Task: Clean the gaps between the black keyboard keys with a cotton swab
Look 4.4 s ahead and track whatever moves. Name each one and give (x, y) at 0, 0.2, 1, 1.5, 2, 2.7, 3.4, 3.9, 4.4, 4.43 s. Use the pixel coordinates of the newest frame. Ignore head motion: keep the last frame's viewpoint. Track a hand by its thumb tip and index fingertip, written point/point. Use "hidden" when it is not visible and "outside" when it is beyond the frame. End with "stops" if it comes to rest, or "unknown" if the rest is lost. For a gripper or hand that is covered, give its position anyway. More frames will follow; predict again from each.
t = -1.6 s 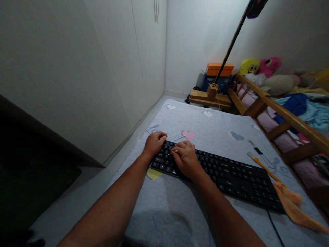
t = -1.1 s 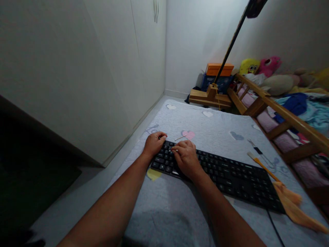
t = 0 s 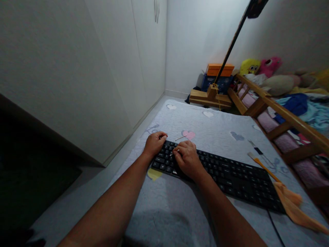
right hand: (175, 152)/(173, 156) (175, 152)/(174, 156) (174, 152)/(172, 156) (176, 152)/(174, 156) (177, 150)/(175, 154) (177, 151)/(175, 155) (176, 147)/(175, 151) (173, 148)/(171, 150) stops

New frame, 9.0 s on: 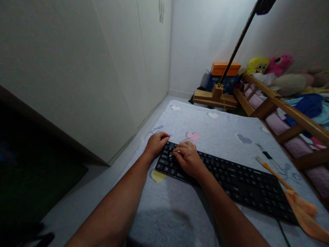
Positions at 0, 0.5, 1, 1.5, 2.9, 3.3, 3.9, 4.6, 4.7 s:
cotton swab: (175, 152) (179, 150) (179, 149) (176, 149) (170, 148) (168, 150) (168, 152) (171, 151) (171, 151)
right hand: (174, 153)/(172, 157) (177, 151)/(175, 155) (177, 149)/(175, 153) (175, 149)/(173, 152) (168, 150)/(164, 150) (168, 151)/(163, 151) (167, 152)/(162, 152) (169, 152)/(165, 155) (170, 152)/(167, 155)

